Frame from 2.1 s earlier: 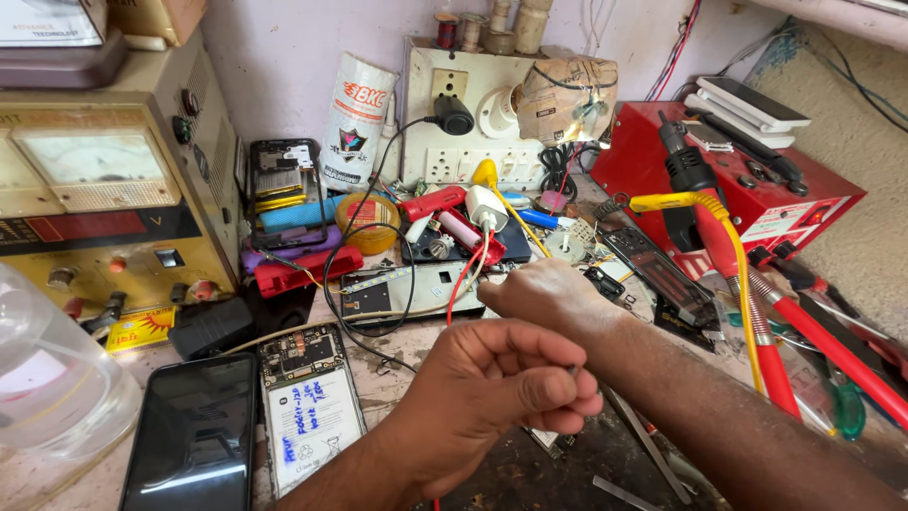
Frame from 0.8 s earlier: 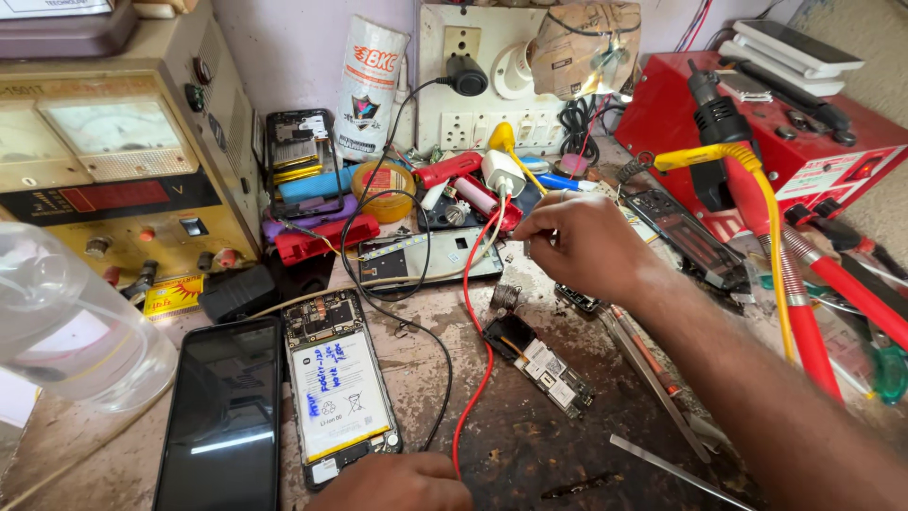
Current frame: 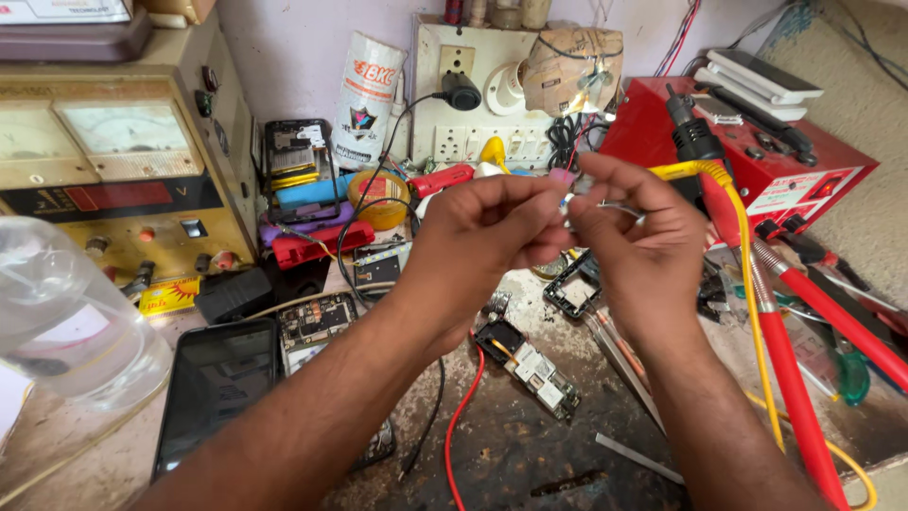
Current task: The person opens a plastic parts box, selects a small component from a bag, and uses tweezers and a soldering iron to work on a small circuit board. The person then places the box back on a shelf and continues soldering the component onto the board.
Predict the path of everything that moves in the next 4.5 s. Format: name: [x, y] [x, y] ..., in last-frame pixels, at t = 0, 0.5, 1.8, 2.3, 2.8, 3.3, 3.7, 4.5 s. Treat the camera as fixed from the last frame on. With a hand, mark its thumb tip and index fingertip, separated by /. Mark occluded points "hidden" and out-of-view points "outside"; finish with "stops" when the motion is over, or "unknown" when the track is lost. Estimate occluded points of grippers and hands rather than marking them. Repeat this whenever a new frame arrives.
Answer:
thin razor blade piece: [570, 203] [599, 197] hidden hidden hidden hidden hidden hidden
left hand: [550, 199]/[561, 196] [558, 217]/[576, 201] [561, 210]/[568, 181] [565, 217]/[568, 195] [565, 218]/[569, 199] [560, 218]/[560, 202] stops
right hand: [578, 209]/[587, 166] [603, 214]/[617, 176] [588, 232]/[603, 213] [590, 230]/[607, 219] [592, 228]/[608, 215] [587, 229]/[602, 217] stops

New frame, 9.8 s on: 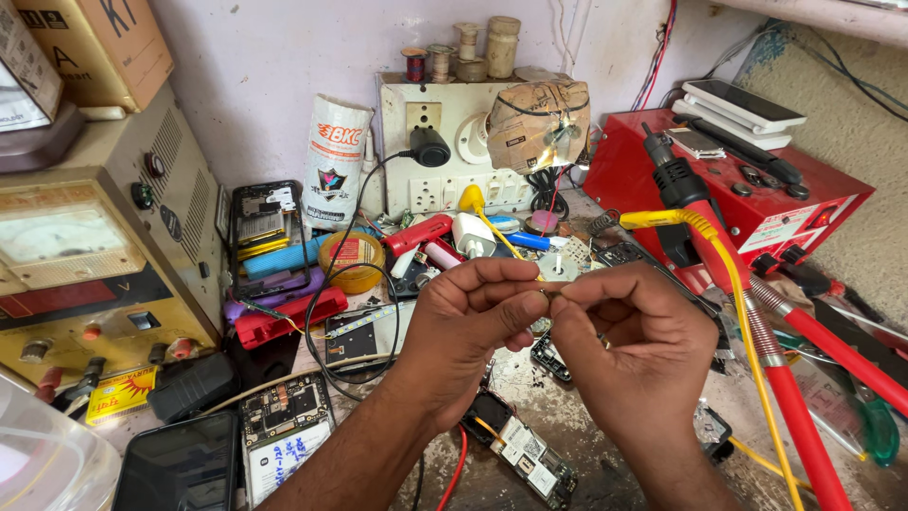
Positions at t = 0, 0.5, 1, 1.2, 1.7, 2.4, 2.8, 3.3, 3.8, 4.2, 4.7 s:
small dark electronic component: [546, 294] [546, 294] [548, 296] [547, 293] [546, 291] [545, 290] [543, 291] [544, 290] [554, 280] [558, 264] [589, 270]
thin razor blade piece: hidden hidden hidden hidden hidden hidden hidden hidden hidden [577, 260] [596, 263]
left hand: [532, 302]/[531, 275] [533, 304]/[531, 277] [532, 305]/[531, 280] [532, 304]/[532, 279] [530, 300]/[529, 276] [530, 297]/[529, 272] [531, 298]/[531, 273] [529, 297]/[530, 274] [537, 295]/[543, 268] [541, 277]/[546, 255] [572, 281]/[573, 256]
right hand: [561, 307]/[574, 295] [562, 305]/[573, 293] [563, 307]/[575, 295] [562, 304]/[573, 293] [559, 301]/[570, 290] [561, 302]/[572, 290] [560, 303]/[569, 291] [558, 304]/[569, 291] [564, 291]/[575, 281] [590, 274]/[591, 254] [626, 282]/[612, 255]

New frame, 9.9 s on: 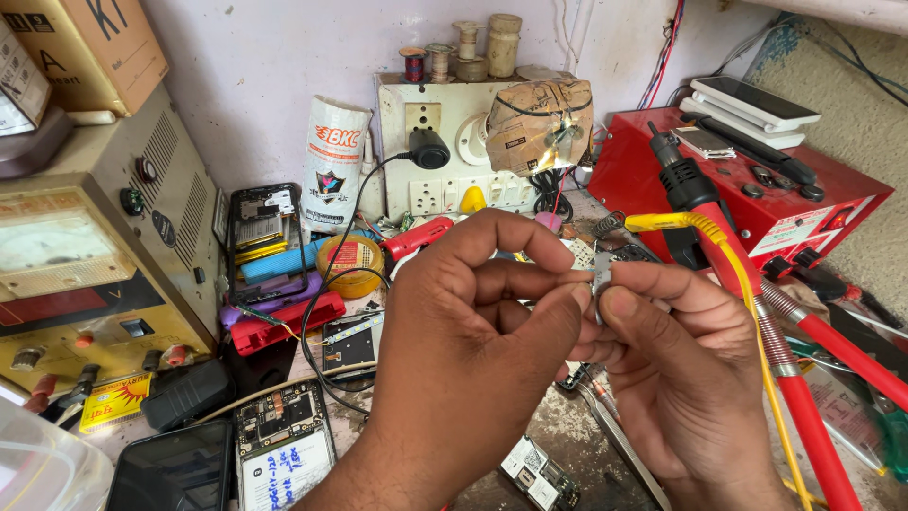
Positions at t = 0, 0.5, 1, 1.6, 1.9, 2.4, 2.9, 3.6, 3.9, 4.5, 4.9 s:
small dark electronic component: [590, 287] [587, 285] [591, 289] [588, 285] [584, 288] [573, 287] [576, 283] [568, 281] stops
thin razor blade piece: [602, 277] [599, 276] [603, 278] [599, 275] [594, 280] [585, 279] [585, 275] [576, 279] stops
left hand: [578, 294]/[564, 270] [577, 291]/[548, 276] [573, 300]/[553, 267] [576, 294]/[547, 269] [569, 295]/[544, 266] [559, 296]/[537, 270] [555, 293]/[546, 257] [551, 288]/[530, 260] [549, 287]/[521, 262] stops
right hand: [631, 302]/[615, 272] [622, 306]/[616, 274] [626, 308]/[616, 279] [619, 307]/[619, 278] [615, 312]/[615, 282] [605, 310]/[603, 280] [604, 304]/[601, 273] [600, 306]/[594, 276] [597, 307]/[595, 276] stops

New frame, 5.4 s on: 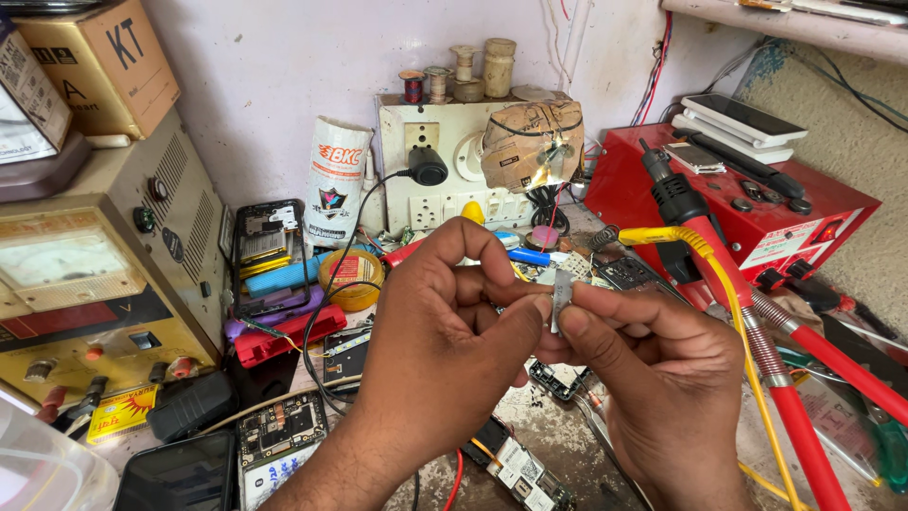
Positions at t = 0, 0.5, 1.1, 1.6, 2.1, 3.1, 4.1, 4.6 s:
small dark electronic component: [550, 298] [562, 289] [560, 292] [546, 279] hidden hidden hidden hidden
thin razor blade piece: [560, 295] [585, 288] [588, 295] [589, 279] [539, 416] stops
long steel tweezers: [604, 446] [604, 446] [604, 446] [604, 446] [604, 446] [604, 446] [663, 497] [476, 391]
left hand: [540, 303]/[507, 285] [543, 297]/[515, 278] [541, 289]/[527, 280] [519, 283]/[508, 273] [481, 298]/[487, 288] [522, 472]/[523, 468] [585, 455]/[606, 401] [523, 387]/[519, 387]
right hand: [580, 323]/[582, 294] [597, 316]/[604, 284] [594, 329]/[611, 292] [603, 311]/[609, 279] [550, 347]/[552, 334] [598, 323]/[619, 311] [660, 461]/[673, 444] [577, 459]/[557, 439]

